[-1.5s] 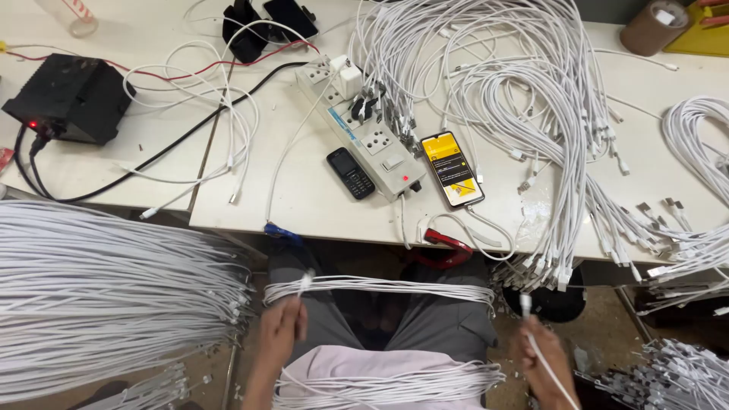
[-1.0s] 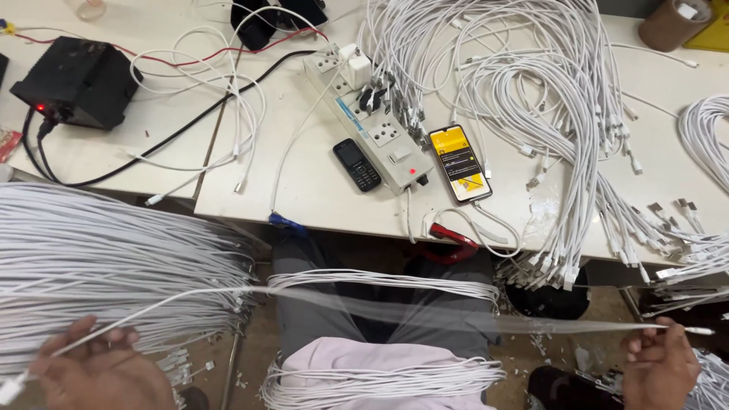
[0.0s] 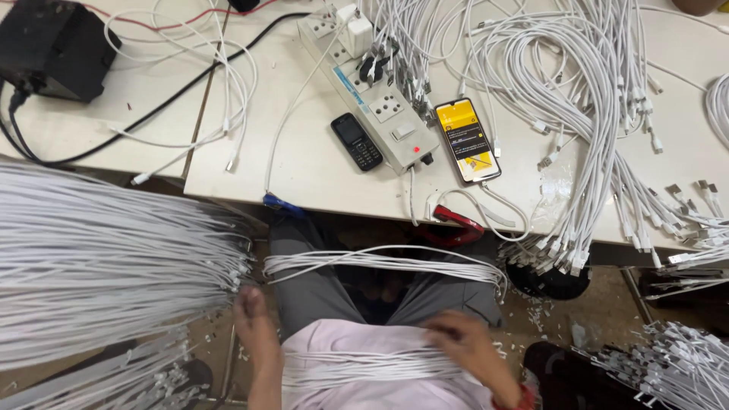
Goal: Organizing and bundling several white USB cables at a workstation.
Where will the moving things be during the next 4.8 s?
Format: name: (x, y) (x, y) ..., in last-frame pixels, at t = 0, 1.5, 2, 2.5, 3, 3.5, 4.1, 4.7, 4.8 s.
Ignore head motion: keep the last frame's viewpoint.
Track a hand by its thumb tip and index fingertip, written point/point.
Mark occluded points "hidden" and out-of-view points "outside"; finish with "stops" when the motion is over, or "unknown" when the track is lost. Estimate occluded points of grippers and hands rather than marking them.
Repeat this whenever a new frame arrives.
white USB cable: hidden (425, 380) (420, 380) (412, 380) (422, 375) (385, 376) (380, 370) stops
left hand: (255, 295)/(249, 291) (220, 376)/(235, 368) (255, 379)/(265, 367) (230, 377)/(242, 373) (216, 276)/(227, 266) (269, 254)/(283, 263) (274, 219)/(284, 220) (275, 210)/(287, 216) (275, 209)/(287, 215)
right hand: (427, 336)/(425, 332) (635, 364)/(593, 357) (597, 366)/(583, 352) (591, 329)/(603, 318) (649, 339)/(646, 330) (477, 266)/(463, 257) (447, 266)/(435, 273) (452, 255)/(441, 259) (452, 253)/(442, 255)

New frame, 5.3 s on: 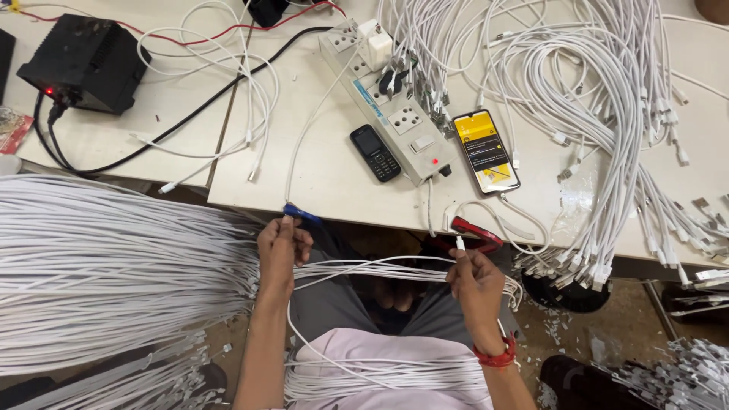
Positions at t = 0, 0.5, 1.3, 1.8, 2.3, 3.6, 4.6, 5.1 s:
white USB cable: (385, 385) (384, 386) (383, 388) (380, 386) (380, 388) (379, 389) (383, 389) (406, 309)
left hand: (287, 216)/(300, 224) (285, 216)/(301, 224) (286, 217)/(302, 226) (285, 215)/(303, 231) (285, 218)/(304, 237) (282, 218)/(298, 241) (297, 256)/(308, 282) outside/(51, 330)
right hand: (461, 252)/(451, 253) (456, 250)/(446, 253) (452, 242)/(441, 246) (453, 244)/(438, 246) (454, 245)/(434, 259) (450, 248)/(431, 267) (461, 289)/(444, 299) outside/(718, 324)

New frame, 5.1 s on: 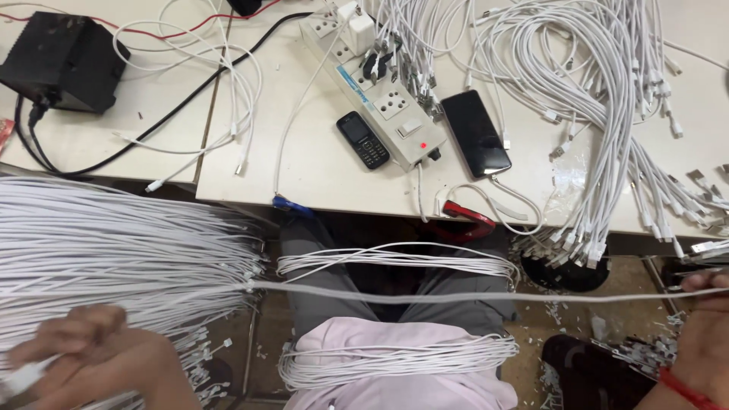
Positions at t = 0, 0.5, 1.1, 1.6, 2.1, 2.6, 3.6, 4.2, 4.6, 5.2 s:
white USB cable: (399, 298) (399, 277) (391, 266) (391, 266) (391, 266) hidden hidden hidden hidden hidden
white USB cable: hidden hidden (370, 352) (372, 334) (417, 361) (425, 367) (435, 371) (435, 369) (433, 370) (425, 384)
left hand: outside/(42, 336) (251, 357)/(265, 323) (281, 365)/(287, 342) (290, 328)/(314, 329) (240, 348)/(252, 356) (263, 314)/(278, 320) (263, 338)/(278, 339) (250, 330)/(267, 339) (276, 338)/(283, 340) (251, 287)/(260, 288)
right hand: outside/(714, 299) (586, 297)/(570, 303) (405, 355)/(408, 344) (411, 349)/(420, 335) (664, 348)/(658, 354) (666, 350)/(655, 363) (663, 345)/(661, 359) (659, 345)/(655, 356) (654, 348)/(652, 351) (613, 331)/(606, 328)

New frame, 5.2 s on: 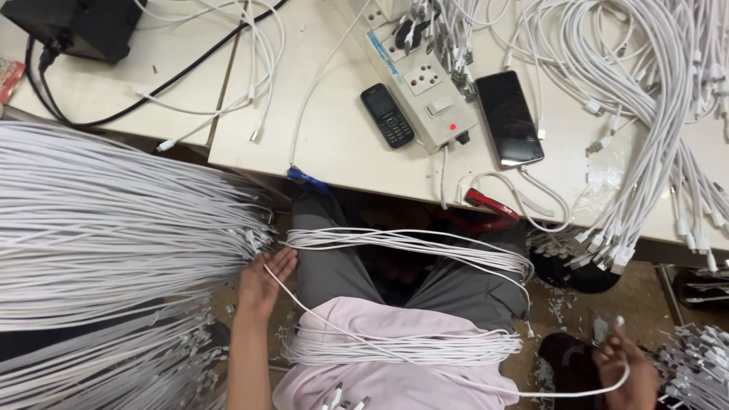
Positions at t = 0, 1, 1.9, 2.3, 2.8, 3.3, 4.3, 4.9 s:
white USB cable: (427, 368) (418, 368) (396, 357) (399, 361) (395, 355) stops
left hand: (261, 256)/(270, 258) (282, 222)/(292, 220) (280, 188)/(300, 210) (280, 183)/(297, 209) (277, 178)/(294, 196) (281, 179)/(303, 199) stops
right hand: (621, 335)/(615, 331) (665, 311)/(649, 306) (489, 258)/(468, 266) (484, 257)/(465, 265) (474, 245)/(458, 247) (474, 216)/(454, 230) (472, 209)/(454, 215) (466, 214)/(440, 218)

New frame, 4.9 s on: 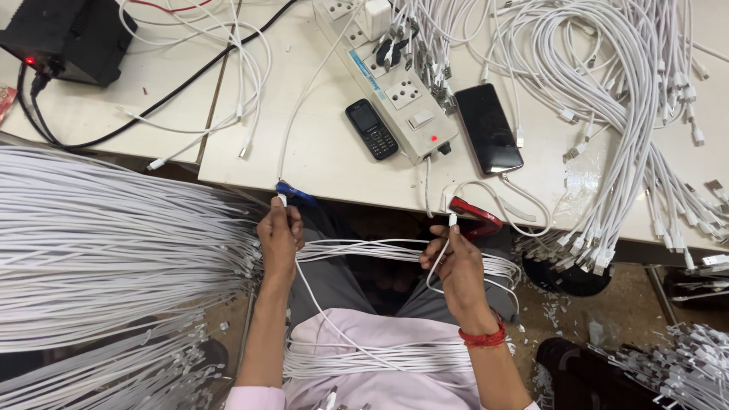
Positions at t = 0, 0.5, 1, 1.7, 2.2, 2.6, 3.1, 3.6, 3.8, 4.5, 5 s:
right hand: (457, 227)/(433, 231) (454, 230)/(437, 240) (456, 231)/(436, 241) (454, 232)/(436, 243) (455, 232)/(437, 244) (455, 232)/(436, 244) (455, 232)/(438, 247) stops

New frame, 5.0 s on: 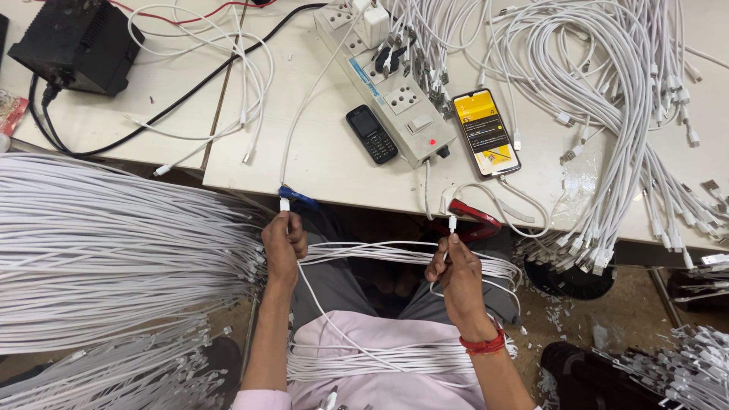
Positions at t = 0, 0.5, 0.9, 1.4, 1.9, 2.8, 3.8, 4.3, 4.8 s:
white USB cable: (399, 370) (396, 371) (423, 352) (401, 239) (395, 280) stops
white USB cable: hidden hidden hidden hidden hidden (379, 345) (440, 371) (435, 371) (419, 382)
left hand: (282, 213)/(295, 228) (283, 213)/(291, 230) (122, 279)/(165, 278) (209, 327)/(225, 316) (275, 291)/(279, 287) (250, 360)/(278, 336) (234, 345)/(249, 347) (242, 285)/(253, 281) (272, 246)/(285, 244)
right hand: (457, 236)/(442, 252) (521, 257)/(500, 266) outside/(727, 288) (626, 333)/(618, 328) (460, 328)/(458, 323) (429, 356)/(443, 337) unknown

